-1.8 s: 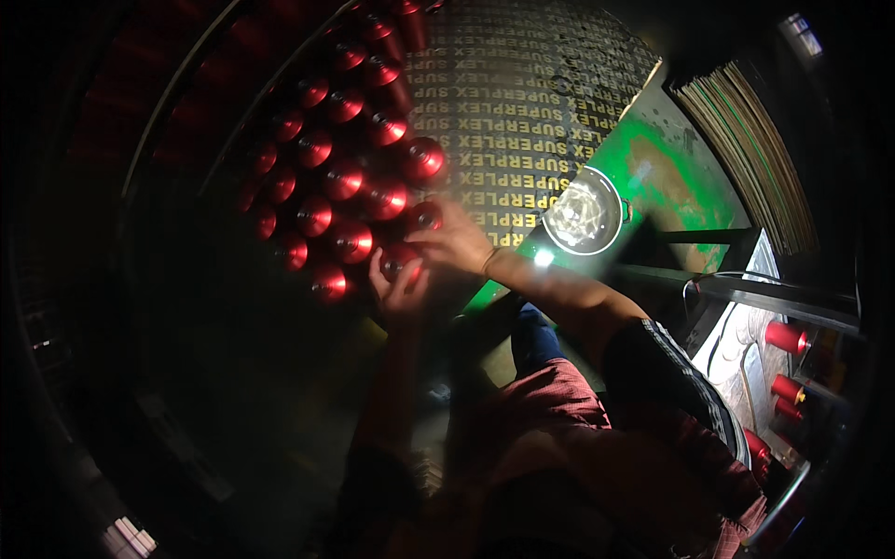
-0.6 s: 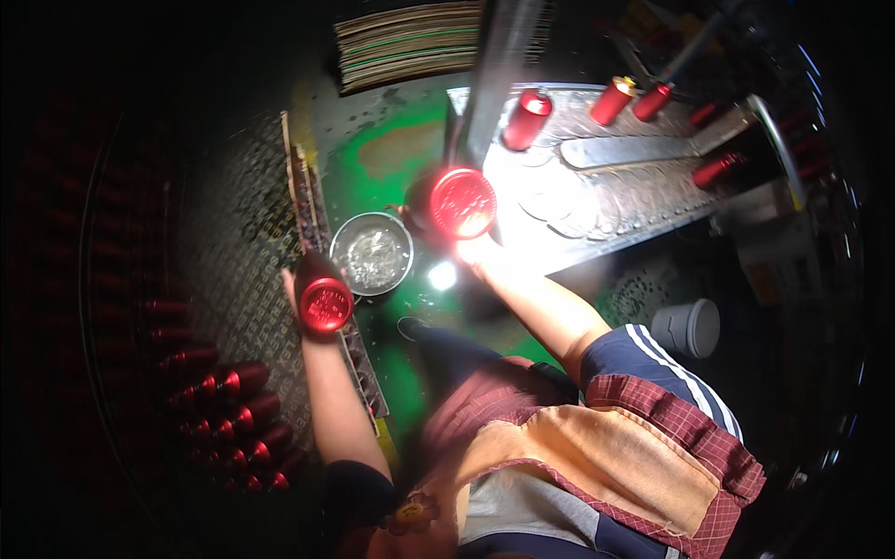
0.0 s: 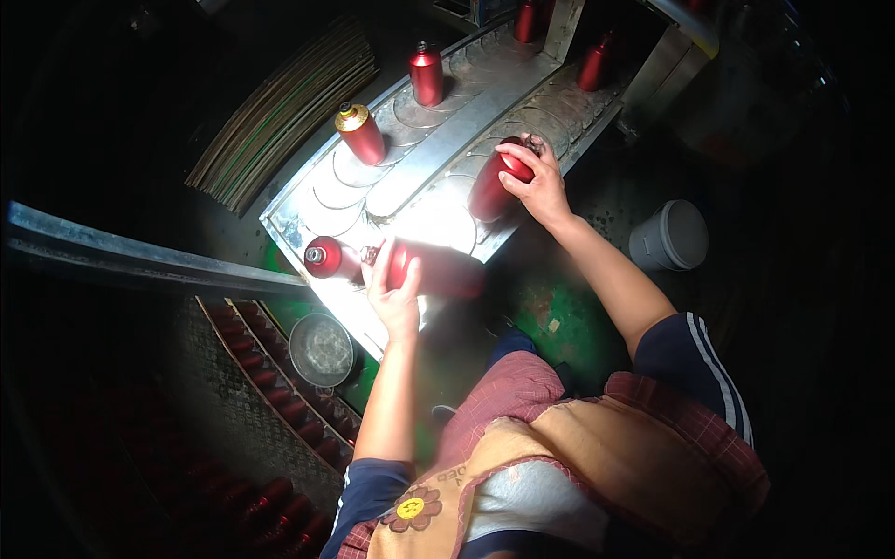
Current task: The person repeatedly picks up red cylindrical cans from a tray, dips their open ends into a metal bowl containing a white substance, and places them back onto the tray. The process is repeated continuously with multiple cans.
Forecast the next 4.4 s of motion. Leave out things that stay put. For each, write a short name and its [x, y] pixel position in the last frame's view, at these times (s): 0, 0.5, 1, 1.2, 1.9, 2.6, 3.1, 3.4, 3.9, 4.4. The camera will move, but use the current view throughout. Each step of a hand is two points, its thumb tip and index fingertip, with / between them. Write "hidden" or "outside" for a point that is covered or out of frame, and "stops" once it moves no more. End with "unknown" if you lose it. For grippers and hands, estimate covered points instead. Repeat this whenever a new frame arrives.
red metal can: [427, 270] [493, 158] [467, 158] [467, 158] [467, 158] [467, 158] [467, 158] [467, 158] [467, 158] hidden
red metal can: [502, 179] [522, 132] [591, 47] [591, 47] [591, 47] [591, 47] [591, 47] [591, 47] [591, 47] hidden
red metal can: [341, 547] [341, 547] [341, 547] [341, 547] [347, 535] [266, 424] [337, 470] [384, 407] [410, 196] [429, 195]
red metal can: [278, 488] [278, 488] [278, 488] [278, 488] [274, 479] [256, 348] [353, 399] [514, 277] [505, 109] [486, 142]
left hand: [416, 263]/[393, 244] [518, 175]/[523, 148] [339, 504]/[326, 499] [343, 540]/[331, 543] [352, 538]/[340, 542] [260, 415]/[262, 402] [302, 475]/[302, 457] [352, 409]/[339, 388] [439, 200]/[429, 177] [391, 376]/[386, 365]
right hand: [504, 180]/[503, 151] [529, 114]/[528, 90] [318, 419]/[296, 425] [308, 473]/[289, 478] [276, 474]/[262, 471] [274, 384]/[260, 369] [365, 356]/[347, 356] [549, 249]/[546, 222] [495, 108]/[490, 85] [474, 212]/[465, 205]

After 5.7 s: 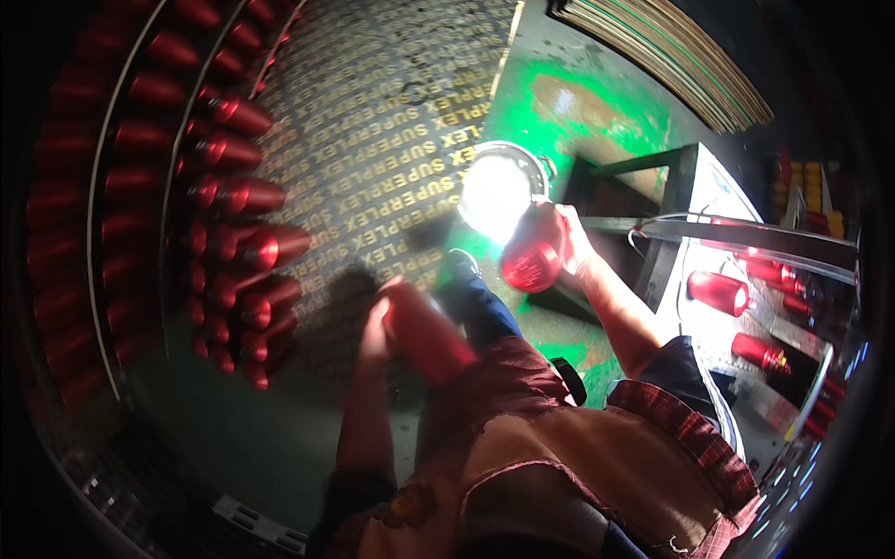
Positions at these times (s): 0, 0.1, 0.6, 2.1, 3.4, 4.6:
red metal can: [427, 335] [451, 314] [480, 214] [769, 356] hidden hidden
red metal can: [536, 249] [563, 244] [585, 199] [773, 351] hidden hidden
red metal can: hidden hidden hidden hidden [262, 383] [482, 223]
red metal can: [274, 246] [274, 246] hidden hidden [287, 234] [557, 196]
left hand: [383, 311]/[384, 289] [432, 273]/[441, 260] [473, 181]/[502, 182] [751, 367]/[760, 365] [288, 363]/[263, 360] [457, 192]/[482, 184]
right hand: [542, 207]/[520, 207] [566, 204]/[543, 205] [584, 177]/[569, 171] [762, 364]/[768, 362] [304, 265]/[271, 256] [608, 192]/[582, 176]

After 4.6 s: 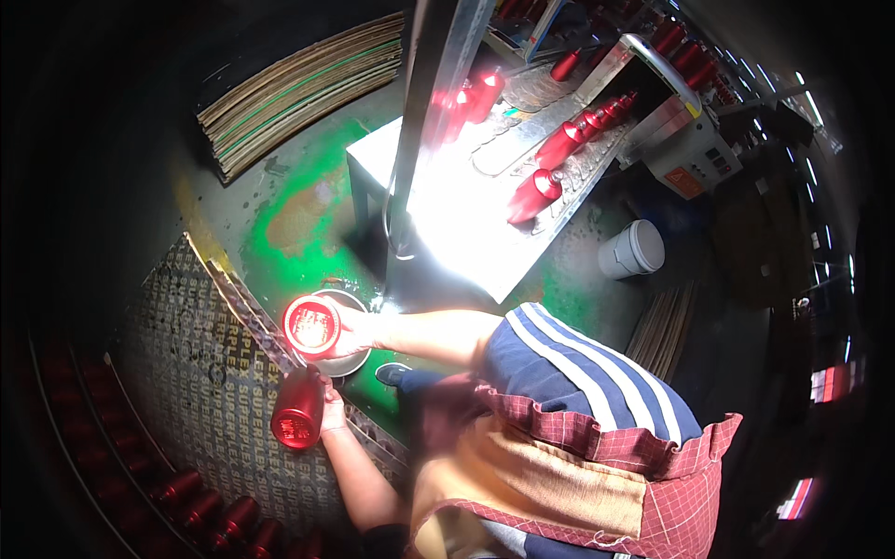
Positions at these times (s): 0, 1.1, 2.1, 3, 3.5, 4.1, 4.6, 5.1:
red metal can: [301, 407] [537, 204] hidden hidden hidden hidden hidden hidden
red metal can: [316, 326] [560, 168] hidden hidden hidden hidden hidden hidden
red metal can: [354, 558] [354, 558] [354, 558] [396, 540] [301, 444] [314, 383] [432, 374] [565, 255]
red metal can: [323, 536] [323, 536] [323, 536] [328, 454] [284, 363] [428, 306] [588, 278] [595, 194]
left hand: [288, 392]/[291, 369] [538, 208]/[535, 183] outside outside [289, 428]/[297, 399] [343, 354]/[353, 333] [454, 308]/[457, 294] [591, 188]/[567, 185]
right hand: [320, 291]/[294, 314] [550, 187]/[551, 160] [392, 485]/[365, 498] [311, 478]/[291, 470] [322, 348]/[297, 372] [512, 280]/[475, 298] [653, 252]/[641, 246] [646, 170]/[643, 158]

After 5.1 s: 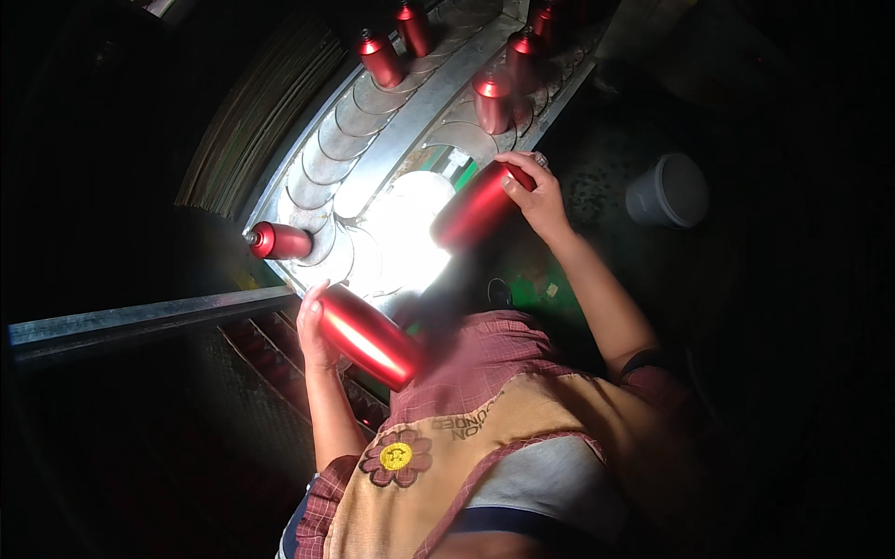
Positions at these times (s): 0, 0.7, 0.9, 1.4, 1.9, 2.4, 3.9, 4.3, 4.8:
red metal can: [365, 337] [409, 190] [401, 179] [426, 94] [426, 94] hidden hidden hidden hidden
red metal can: [482, 204] [444, 127] [460, 125] [462, 52] [462, 52] hidden hidden hidden hidden
red metal can: [333, 532] [333, 532] [333, 532] [333, 532] [333, 532] [327, 504] [277, 338] [265, 399] [263, 413]
red metal can: [271, 498] [271, 498] [271, 498] [271, 498] [271, 498] [253, 455] [281, 283] [234, 341] [231, 373]
left hand: [317, 307]/[326, 284] [421, 187]/[424, 170] [427, 183]/[428, 163] [430, 337]/[431, 326] [342, 474]/[336, 472] [312, 498]/[302, 505] [258, 319]/[260, 308] [254, 398]/[247, 396] [265, 433]/[256, 435]
right hand: [504, 186]/[498, 163] [447, 136]/[439, 114] [503, 155]/[501, 132] [448, 301]/[436, 292] [331, 418]/[323, 417] [260, 458]/[250, 465] [269, 285]/[275, 287] [233, 336]/[222, 334] [232, 378]/[220, 384]

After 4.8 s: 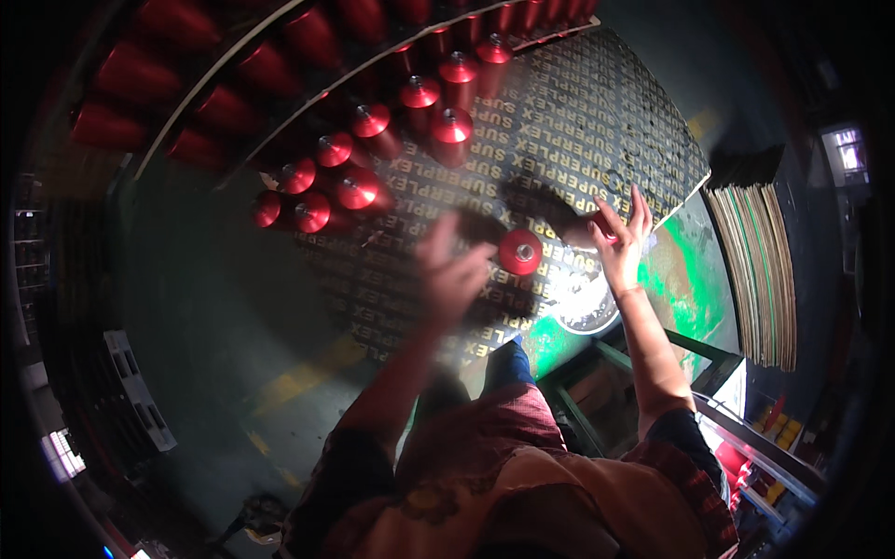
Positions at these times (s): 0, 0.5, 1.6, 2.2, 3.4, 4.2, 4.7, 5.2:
red metal can: [359, 190] [361, 192] [600, 276] [593, 523] outside hidden hidden hidden
red metal can: [450, 133] [452, 132] [676, 366] [615, 557] outside hidden hidden hidden
red metal can: [312, 212] [312, 212] [312, 212] [312, 212] [312, 212] [312, 212] [304, 242] [311, 304]
red metal can: [371, 123] [371, 123] [371, 123] [371, 123] [371, 123] [371, 123] [344, 116] hidden
red metal can: [296, 176] [296, 176] [296, 176] [296, 176] [296, 176] [296, 176] [277, 183] [277, 261]
red metal can: [333, 150] [333, 150] [333, 150] [333, 150] [333, 150] [333, 150] [315, 154] [351, 223]
left hand: [480, 261]/[482, 243] [384, 201]/[378, 182] [590, 269]/[611, 278] [640, 484]/[650, 468] [575, 516]/[580, 510] [255, 266]/[254, 256] [261, 185]/[251, 177] [277, 267]/[273, 259]
right hand: [590, 226]/[593, 198] [442, 150]/[432, 127] [690, 344]/[678, 322] [625, 553]/[633, 543] [653, 548]/[659, 552] [361, 177]/[356, 140] [311, 125]/[312, 106] [345, 246]/[340, 223]

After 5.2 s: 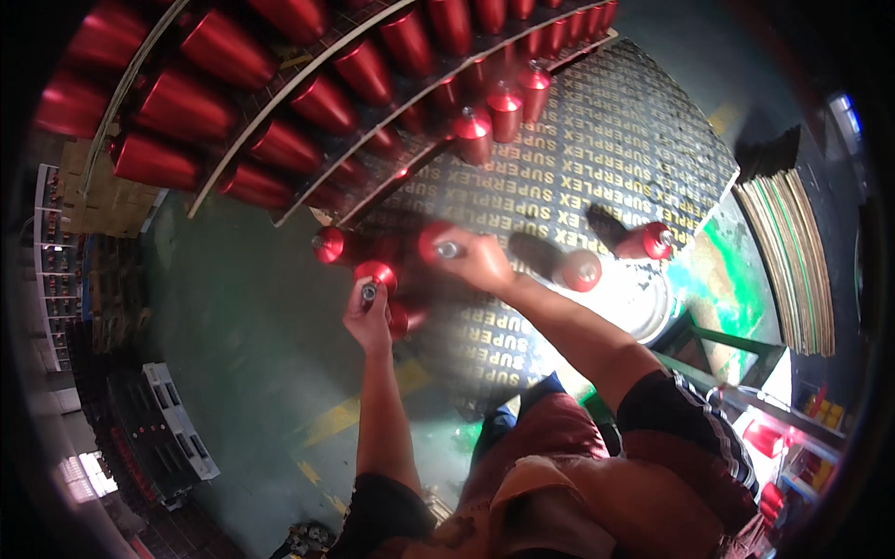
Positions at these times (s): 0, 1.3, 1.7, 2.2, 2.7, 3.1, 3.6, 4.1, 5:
red metal can: [396, 320] [453, 378] [479, 399] [670, 325] [696, 261] [634, 307] [723, 476] [721, 490] hidden
red metal can: hidden [601, 322] [629, 347] [760, 367] [768, 338] [697, 428] [725, 501] [725, 512] hidden
red metal can: [373, 281] [491, 338] [491, 338] [491, 338] [491, 338] [491, 338] [491, 338] [491, 338] [476, 275]
red metal can: [439, 245] [546, 324] [546, 324] [546, 324] [546, 324] [546, 324] [546, 324] [546, 324] [526, 259]
left hand: [381, 284]/[377, 277] [470, 383]/[463, 369] [465, 396]/[457, 380] [668, 318]/[692, 324] [688, 261]/[705, 269] [632, 285]/[641, 296] [713, 477]/[725, 478] [692, 481]/[700, 482] [487, 288]/[488, 276]
right hand: [443, 261]/[437, 244] [583, 338]/[579, 319] [640, 340]/[648, 323] [766, 368]/[759, 351] [769, 343]/[762, 317] [717, 437]/[716, 419] [725, 489]/[735, 490] [713, 503]/[721, 503] [521, 283]/[513, 262]

